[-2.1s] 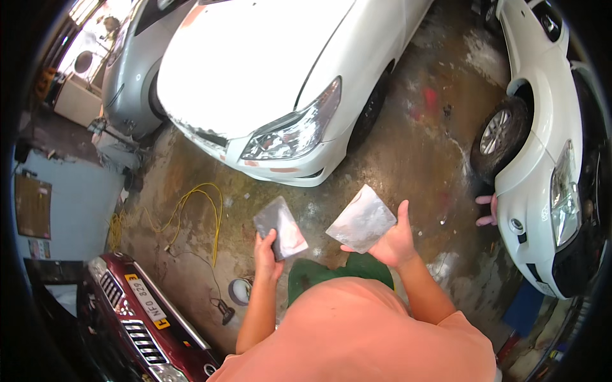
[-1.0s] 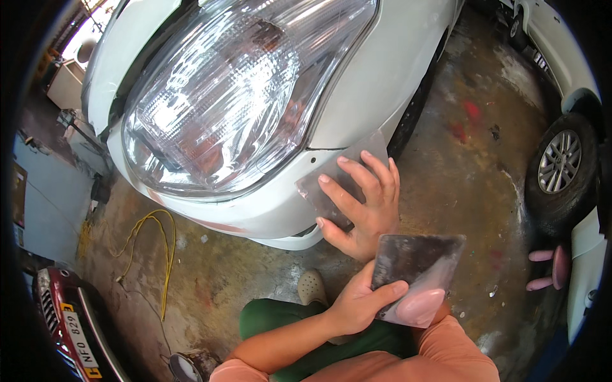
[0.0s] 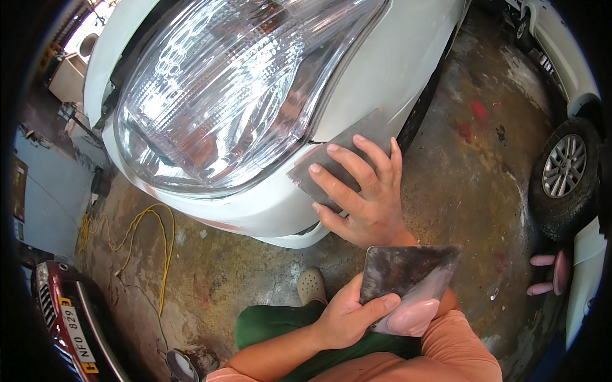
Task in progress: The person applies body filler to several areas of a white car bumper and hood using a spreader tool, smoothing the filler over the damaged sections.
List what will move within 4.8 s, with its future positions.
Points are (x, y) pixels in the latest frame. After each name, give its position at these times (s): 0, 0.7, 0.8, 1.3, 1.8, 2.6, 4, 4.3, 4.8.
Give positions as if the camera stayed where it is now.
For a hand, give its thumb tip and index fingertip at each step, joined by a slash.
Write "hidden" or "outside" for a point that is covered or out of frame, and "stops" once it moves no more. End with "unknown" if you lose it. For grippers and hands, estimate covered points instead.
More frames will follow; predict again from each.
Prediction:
dark metal mixing plate with pink filler: (407, 288) (405, 291) (402, 290) (401, 299) (403, 299) (409, 302) (429, 311) stops
thin metal filler spreader: (342, 162) (345, 172) (344, 182) (346, 175) (346, 179) (348, 185) (355, 185) (338, 178) (366, 172)
left hand: (393, 297)/(404, 272) (392, 300)/(401, 270) (388, 302)/(393, 269) (389, 313)/(391, 275) (389, 310)/(398, 278) (394, 312)/(404, 279) (408, 325)/(422, 294) (412, 322)/(425, 296) (410, 321)/(423, 293)
right hand: (327, 206)/(317, 174) (325, 211)/(324, 174) (322, 221)/(324, 184) (307, 204)/(318, 167) (310, 211)/(321, 174) (315, 222)/(318, 188) (378, 208)/(367, 179) (368, 200)/(354, 170) (389, 196)/(379, 169)

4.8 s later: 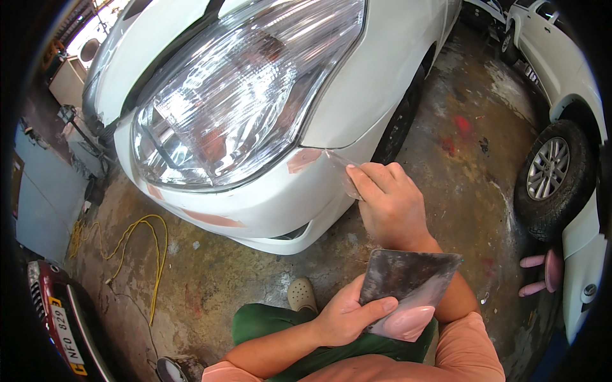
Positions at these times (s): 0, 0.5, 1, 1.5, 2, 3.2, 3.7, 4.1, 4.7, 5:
dark metal mixing plate with pink filler: (407, 292) (368, 245) (379, 228) (395, 222) (393, 200) (466, 37) (464, 88) (476, 109) (471, 98) (471, 99)
thin metal filler spreader: (344, 174) (429, 230) (446, 231) (440, 250) (426, 241) (565, 75) (509, 33) (461, 19) (444, 14) (442, 15)
left hand: (391, 300)/(401, 277) (359, 242)/(363, 227) (369, 225)/(370, 215) (382, 216)/(383, 207) (388, 213)/(385, 195) (464, 20)/(453, 42) (465, 81)/(460, 93) (476, 103)/(472, 113) (471, 95)/(470, 104) (471, 95)/(470, 103)
right hand: (365, 194)/(355, 171) (438, 217)/(434, 205) (446, 244)/(453, 243) (437, 267)/(438, 247) (421, 267)/(413, 252) unknown

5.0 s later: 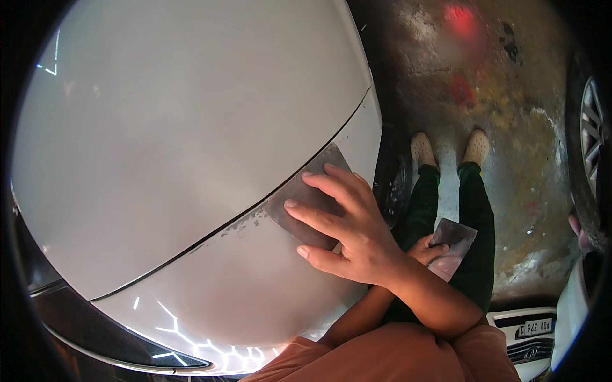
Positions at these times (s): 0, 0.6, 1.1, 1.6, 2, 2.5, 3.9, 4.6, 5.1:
dark metal mixing plate with pink filler: (448, 248) (450, 244) (450, 247) (451, 240) (453, 238) (453, 228) hidden (445, 218) (449, 218)
thin metal filler spreader: (312, 197) (329, 191) (342, 198) (337, 167) (361, 171) (370, 173) (441, 170) (367, 144) (366, 122)
left hand: (447, 248)/(450, 242) (447, 248)/(449, 243) (446, 250)/(449, 243) (444, 248)/(447, 241) (440, 249)/(443, 242) (440, 242)/(443, 233) (439, 202)/(438, 192) (436, 228)/(438, 226) (435, 233)/(439, 229)
right hand: (308, 250)/(292, 210) (325, 240)/(315, 196) (340, 246)/(326, 212) (334, 216)/(327, 174) (362, 216)/(353, 177) (371, 212)/(362, 178) (441, 214)/(438, 166) (368, 181)/(358, 150) (367, 156)/(363, 124)

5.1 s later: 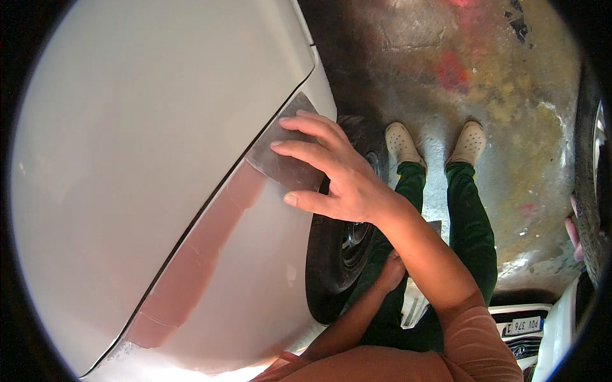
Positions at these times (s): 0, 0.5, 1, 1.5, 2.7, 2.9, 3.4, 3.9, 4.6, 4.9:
dark metal mixing plate with pink filler: (430, 236) (419, 256) (434, 238) (443, 325) hidden hidden hidden hidden (421, 278) (418, 250)
thin metal filler spreader: (289, 145) (300, 138) (318, 156) hidden hidden hidden hidden hidden (374, 204) (333, 161)
left hand: (412, 254)/(417, 248) (411, 251)/(417, 243) (416, 252)/(421, 244) (427, 332)/(438, 302) unknown
right hand: (294, 198)/(280, 151) (306, 186)/(294, 140) (319, 199)/(309, 158) unknown

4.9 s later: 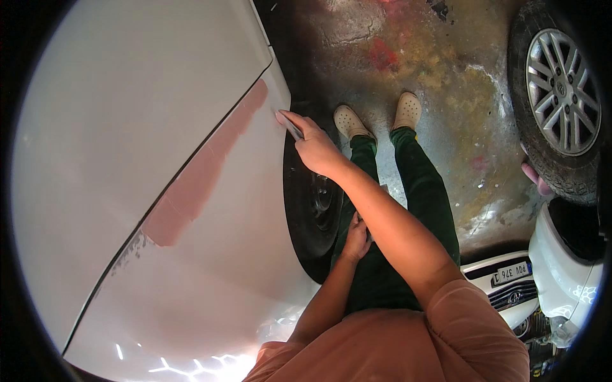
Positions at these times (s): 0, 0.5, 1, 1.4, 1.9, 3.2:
dark metal mixing plate with pink filler: (377, 201) (378, 205) (379, 204) (382, 208) (517, 223) hidden
thin metal filler spreader: (289, 125) (288, 150) (283, 130) (361, 172) (536, 298) hidden
left hand: (371, 216)/(372, 207) (377, 220)/(378, 211) (373, 217)/(375, 210) (376, 205)/(375, 194) (512, 224)/(507, 184) unknown
right hand: (300, 143)/(284, 111) (300, 168)/(283, 135) (290, 147)/(282, 115) (388, 162)/(367, 124) (515, 290)/(533, 311) unknown

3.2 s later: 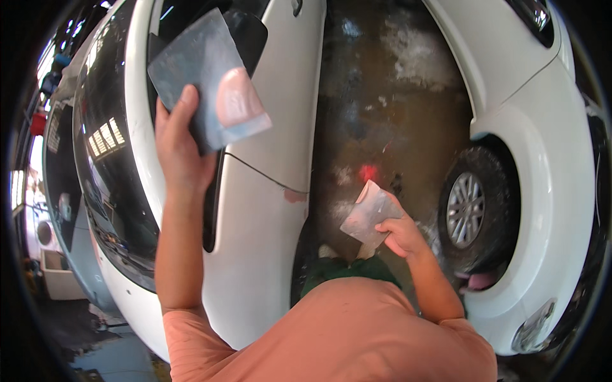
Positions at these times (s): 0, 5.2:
thin metal filler spreader: (371, 215) (277, 194)
right hand: (379, 227)/(373, 195) (267, 209)/(272, 190)

